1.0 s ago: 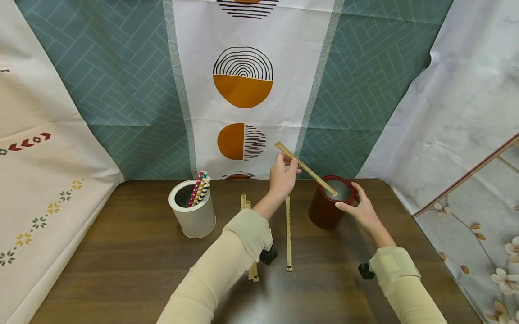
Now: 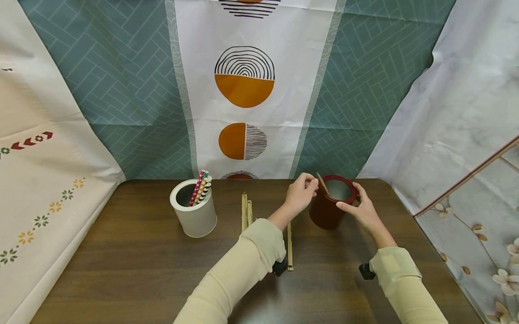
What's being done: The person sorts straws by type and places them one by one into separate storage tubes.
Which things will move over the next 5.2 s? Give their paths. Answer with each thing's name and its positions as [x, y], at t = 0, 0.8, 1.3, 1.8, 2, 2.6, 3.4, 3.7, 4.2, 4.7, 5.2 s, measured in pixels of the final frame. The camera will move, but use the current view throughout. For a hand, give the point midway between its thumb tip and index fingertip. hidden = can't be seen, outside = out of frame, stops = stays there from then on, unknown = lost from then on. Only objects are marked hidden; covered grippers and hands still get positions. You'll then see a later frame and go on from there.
paper-wrapped straw: [244, 214] [244, 214] [244, 214] [244, 214] [244, 231] [241, 231] [237, 233] [237, 234] [237, 234] [241, 232] [249, 224]
left hand: [315, 180] [286, 195] [266, 204] [247, 208] [244, 211] [238, 216] [235, 220] [234, 220] [235, 219] [239, 217] [245, 207]

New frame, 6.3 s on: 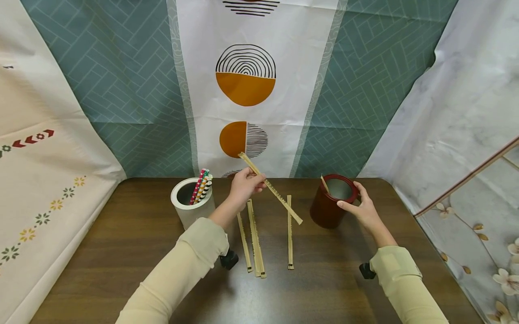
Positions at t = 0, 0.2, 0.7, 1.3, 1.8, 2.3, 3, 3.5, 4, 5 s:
paper-wrapped straw: [271, 188] [275, 180] [293, 171] [302, 167] [311, 173] [319, 182] [324, 182] stops
left hand: [262, 175] [265, 168] [280, 160] [293, 159] [303, 167] [313, 179] [290, 186] [264, 191] [248, 200] [239, 213]

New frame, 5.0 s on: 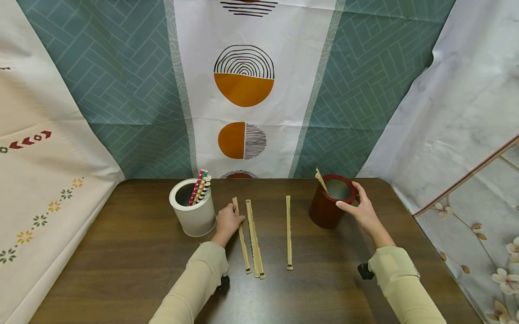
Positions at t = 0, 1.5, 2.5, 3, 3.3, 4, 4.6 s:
paper-wrapped straw: [242, 235] [250, 221] [271, 198] [290, 175] [291, 166] [305, 168] [314, 178]
left hand: [238, 214] [243, 199] [264, 170] [271, 154] [273, 152] [292, 159] [303, 171]

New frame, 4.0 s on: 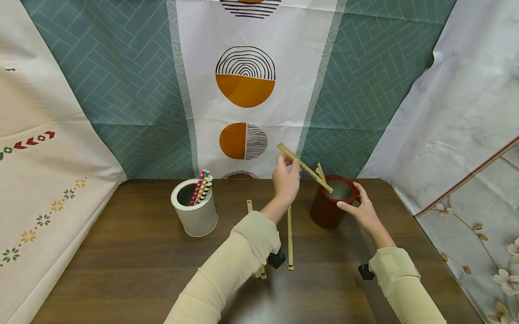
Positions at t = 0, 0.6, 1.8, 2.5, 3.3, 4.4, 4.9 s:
paper-wrapped straw: [306, 168] [315, 178] [323, 181] stops
left hand: [293, 160] [304, 172] [296, 195] [273, 206] [248, 213] [243, 218] [242, 217]

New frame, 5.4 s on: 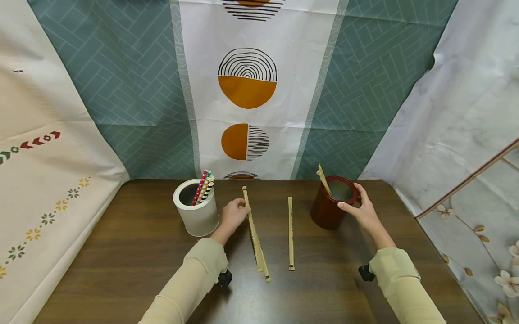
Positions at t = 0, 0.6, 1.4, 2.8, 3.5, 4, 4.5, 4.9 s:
paper-wrapped straw: [252, 229] [263, 215] [285, 190] [308, 167] [317, 178] [322, 184] stops
left hand: [246, 206] [254, 189] [269, 171] [296, 156] [310, 174] [314, 180] [303, 186] [285, 191]

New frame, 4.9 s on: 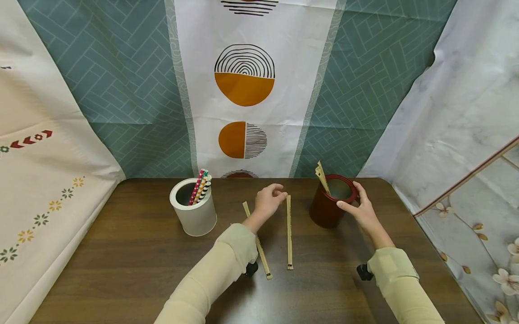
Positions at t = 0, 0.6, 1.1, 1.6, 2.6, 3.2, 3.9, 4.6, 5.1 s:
paper-wrapped straw: [258, 243] [258, 243] [258, 243] [257, 240] [253, 241] [253, 241] [253, 239] [259, 223] [265, 215]
left hand: [284, 190] [261, 198] [251, 211] [251, 216] [249, 219] [247, 219] [248, 215] [252, 199] [259, 190]

